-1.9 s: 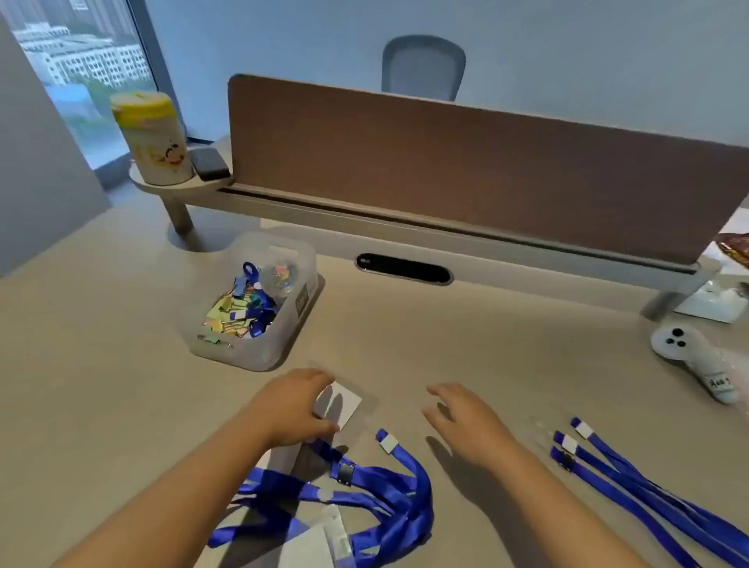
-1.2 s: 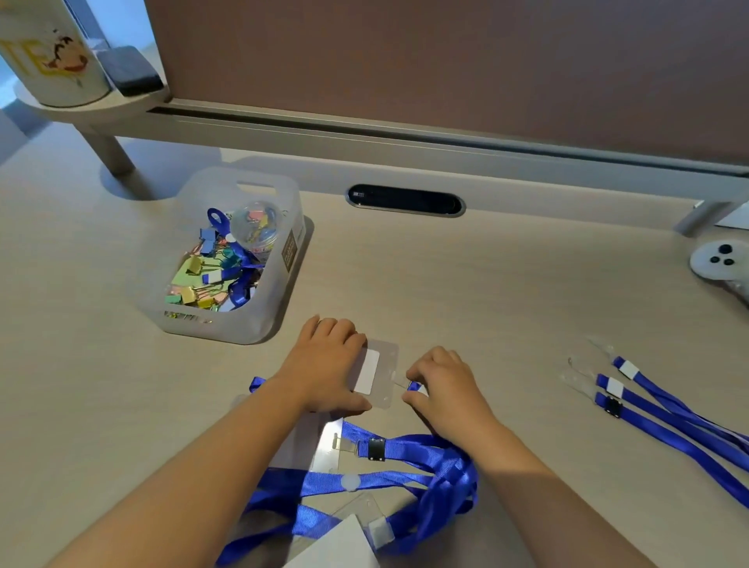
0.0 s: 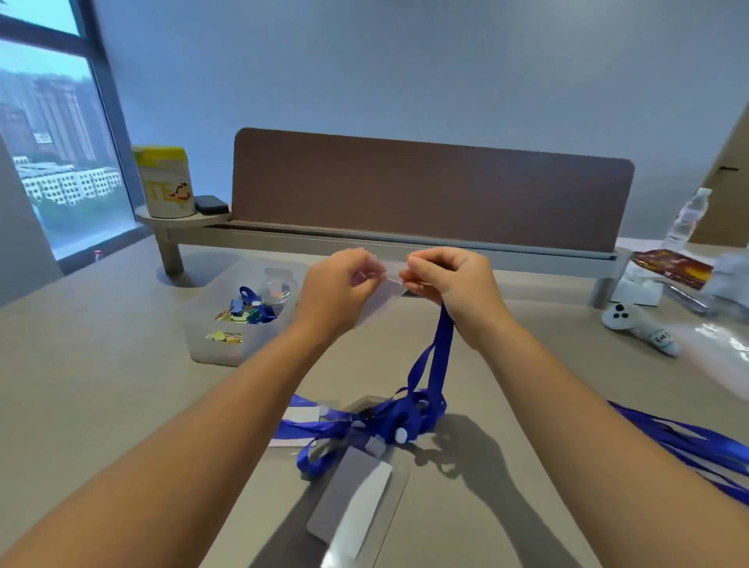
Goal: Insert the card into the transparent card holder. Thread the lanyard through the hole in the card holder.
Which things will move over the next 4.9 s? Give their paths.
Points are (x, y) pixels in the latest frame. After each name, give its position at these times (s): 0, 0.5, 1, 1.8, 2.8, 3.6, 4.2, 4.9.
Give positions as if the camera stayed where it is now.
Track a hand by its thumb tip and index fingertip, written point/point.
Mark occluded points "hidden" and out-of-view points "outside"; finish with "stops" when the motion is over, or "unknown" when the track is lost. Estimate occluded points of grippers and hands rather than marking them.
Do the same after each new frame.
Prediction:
clear card holder with white card: (379, 297) (370, 319) (386, 359) (360, 360) (405, 252) (399, 388) (386, 383) (216, 253)
blue lanyard: (435, 363) (445, 431) (426, 420) (400, 408) (460, 377) (445, 448) (464, 430) (296, 257)
left hand: (383, 267)/(382, 265) (367, 309)/(377, 273) (381, 312)/(376, 298) (368, 293)/(368, 302) (395, 250)/(396, 248) (395, 359)/(400, 350) (375, 360)/(379, 349) (199, 228)/(207, 219)
right hand: (409, 256)/(401, 257) (387, 324)/(385, 331) (388, 310)/(375, 309) (374, 302)/(364, 304) (420, 254)/(422, 266) (438, 423)/(450, 396) (435, 389)/(435, 365) (289, 227)/(291, 212)

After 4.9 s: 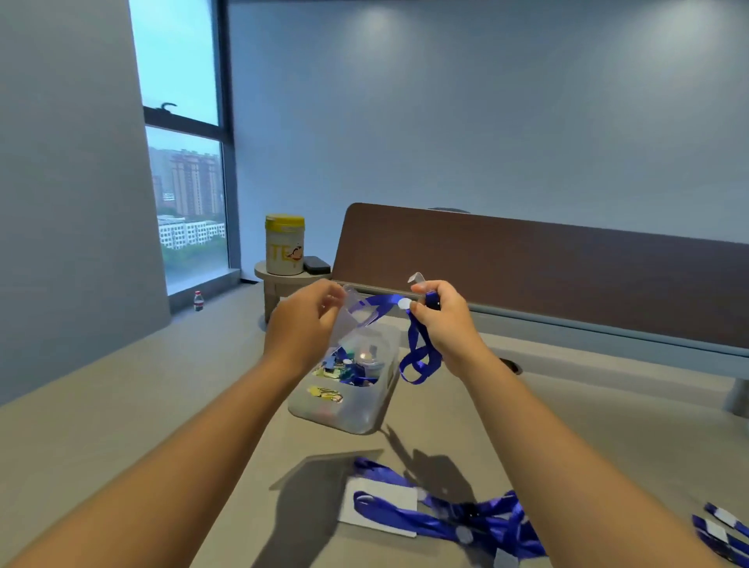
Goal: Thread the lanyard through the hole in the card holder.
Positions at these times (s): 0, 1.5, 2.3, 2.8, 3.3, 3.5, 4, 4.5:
clear card holder with white card: (345, 319) (648, 486) (637, 474) (632, 458) (609, 443) (585, 462) (561, 460) (555, 467)
blue lanyard: (412, 328) (351, 362) stops
left hand: (336, 295)/(341, 287) (644, 460)/(643, 452) (628, 442)/(627, 437) (624, 420)/(619, 420) (602, 426)/(593, 422) (579, 425)/(576, 411) (556, 407)/(549, 403) (538, 440)/(541, 441)
right hand: (412, 299)/(412, 284) (735, 537)/(721, 518) (688, 485)/(675, 496) (660, 440)/(677, 455) (633, 430)/(639, 453) (613, 436)/(599, 442) (595, 426)/(592, 443) (576, 439)/(570, 455)

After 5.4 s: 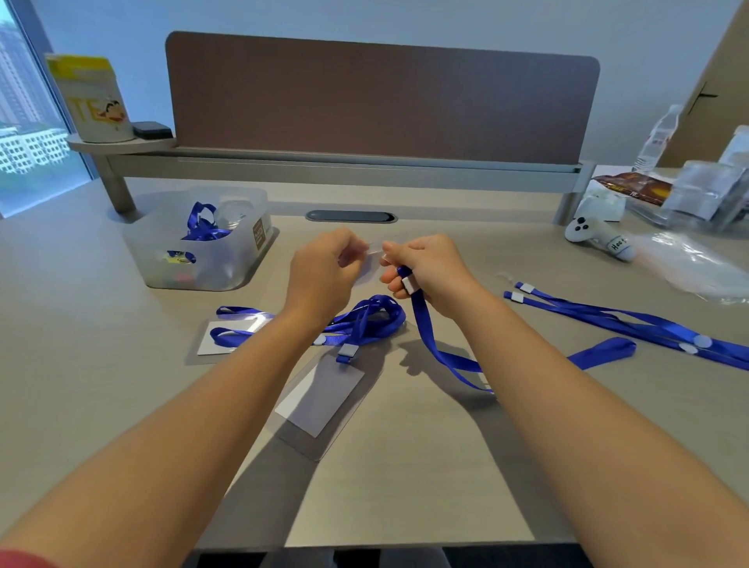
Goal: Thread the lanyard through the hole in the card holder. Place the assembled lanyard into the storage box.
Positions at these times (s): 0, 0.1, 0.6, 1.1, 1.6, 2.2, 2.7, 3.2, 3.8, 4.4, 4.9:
clear card holder with white card: (369, 265) (367, 273) (357, 294) (364, 301) (370, 301) (360, 296) (363, 256) (337, 215) (295, 244) (307, 242) (305, 242)
blue lanyard: (454, 361) (452, 365) (437, 380) (448, 390) (450, 380) (448, 362) (466, 334) (436, 266) (419, 229) (435, 231) (448, 240)
left hand: (360, 247)/(361, 244) (359, 257)/(360, 254) (357, 293)/(361, 269) (355, 306)/(366, 285) (370, 281)/(370, 283) (366, 256)/(368, 260) (362, 226)/(362, 217) (329, 205)/(331, 202) (339, 236)/(339, 234) (364, 260)/(343, 247) (357, 254)/(335, 242)
right hand: (382, 242)/(380, 266) (380, 246)/(373, 267) (375, 293)/(362, 298) (372, 270)/(369, 300) (372, 287)/(362, 296) (370, 267)/(358, 279) (382, 228)/(380, 226) (427, 245)/(423, 257) (404, 251)/(408, 254) (419, 252)/(434, 254) (417, 250)/(426, 243)

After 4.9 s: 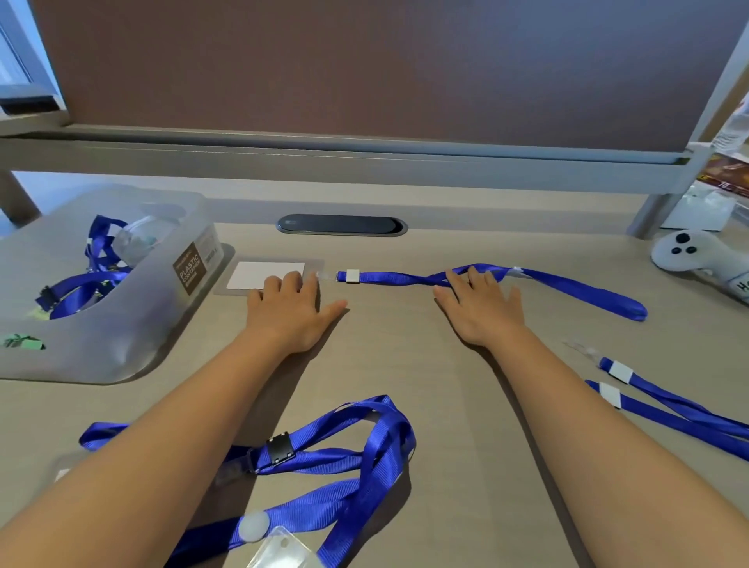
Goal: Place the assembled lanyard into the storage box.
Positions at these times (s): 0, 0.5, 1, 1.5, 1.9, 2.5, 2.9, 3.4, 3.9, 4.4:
blue lanyard: (486, 274) (495, 296) stops
clear card holder with white card: outside outside outside (237, 483) (213, 481) (128, 562) (113, 563) (118, 548) outside (164, 471)
blue lanyard: (322, 445) (322, 445) (341, 444) (435, 423) (334, 449) (331, 506) (328, 524) (304, 507) (312, 502) (308, 511)
blue lanyard with attached card holder: (328, 550) (328, 550) (341, 536) outside stops
left hand: (345, 298)/(315, 274) (318, 351)/(301, 299) (263, 494)/(255, 404) (257, 474)/(248, 398) (262, 418)/(246, 365) (239, 392)/(237, 357) (224, 366)/(242, 315) (249, 386)/(246, 349) (238, 343)/(248, 337) (218, 329)/(227, 320)
right hand: (438, 287)/(450, 270) (401, 316)/(414, 295) (400, 423)/(389, 418) (306, 445)/(315, 401) (304, 410)/(316, 385) (289, 371)/(300, 360) (258, 372)/(278, 379) (262, 384)/(257, 375) (259, 360)/(260, 348) (278, 322)/(269, 337)

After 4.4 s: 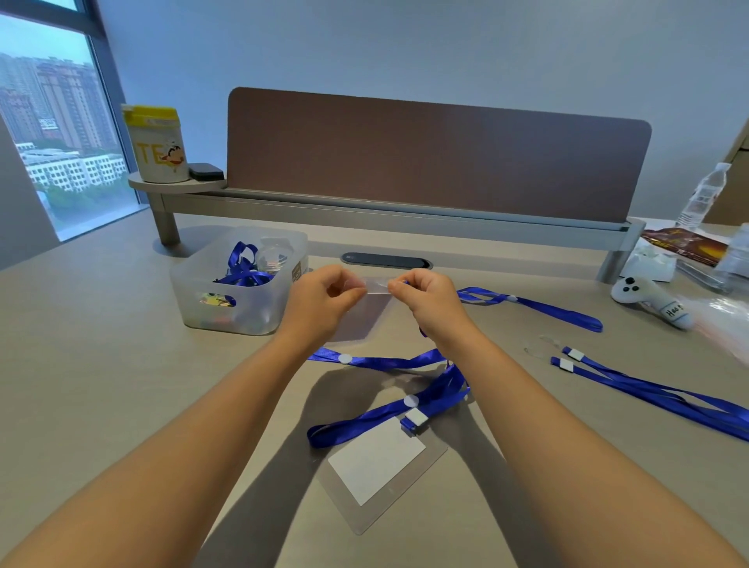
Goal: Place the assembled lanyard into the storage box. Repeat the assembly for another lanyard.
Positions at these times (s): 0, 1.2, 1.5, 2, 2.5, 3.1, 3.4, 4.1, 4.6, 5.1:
clear card holder with white card: (360, 314) (432, 339) (440, 341) (448, 350) (427, 331) (214, 234) (178, 223) (187, 228) (198, 240) (391, 309)
blue lanyard: (398, 363) (491, 386) (474, 381) (494, 390) (513, 309) (266, 199) (238, 176) (261, 184) (248, 269) (248, 269)
left hand: (361, 281)/(360, 280) (428, 327)/(430, 319) (436, 329)/(439, 324) (444, 335)/(444, 329) (437, 288)/(435, 289) (193, 197)/(196, 197) (152, 185)/(155, 186) (165, 195)/(167, 196) (177, 205)/(178, 204) (389, 275)/(389, 274)
right hand: (389, 278)/(381, 288) (510, 362)/(491, 349) (483, 395)/(470, 370) (502, 395)/(514, 397) (519, 293)/(515, 291) (292, 188)/(292, 182) (265, 161)/(267, 156) (280, 177)/(284, 176) (238, 237)/(257, 226) (478, 309)/(478, 299)

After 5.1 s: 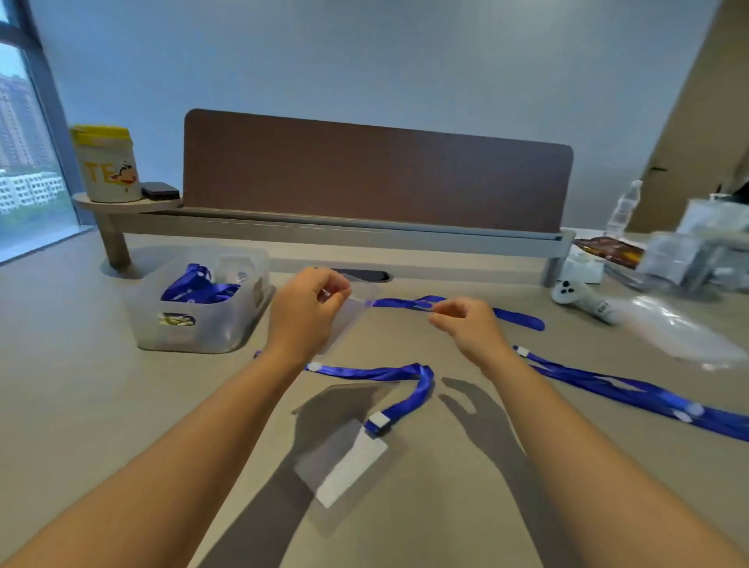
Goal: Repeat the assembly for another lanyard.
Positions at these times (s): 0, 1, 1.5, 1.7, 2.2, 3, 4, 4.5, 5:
clear card holder with white card: (348, 316) (455, 332) (451, 337) (447, 334) (435, 340) (430, 357) (437, 334) (385, 310) (358, 330)
blue lanyard: (650, 403) (675, 444) (681, 438) (563, 403) (555, 415) (534, 410) (520, 383) (514, 395) (429, 327)
left hand: (344, 285)/(344, 284) (449, 309)/(450, 310) (447, 304)/(443, 304) (447, 302)/(441, 300) (444, 304)/(441, 283) (445, 323)/(444, 300) (428, 284)/(428, 292) (397, 273)/(399, 271) (365, 322)/(363, 307)
right hand: (428, 312)/(428, 304) (495, 367)/(494, 374) (479, 322)/(472, 325) (468, 314)/(462, 323) (464, 310)/(448, 304) (447, 311)/(447, 310) (430, 293)/(419, 290) (420, 290)/(427, 301) (434, 311)/(429, 304)

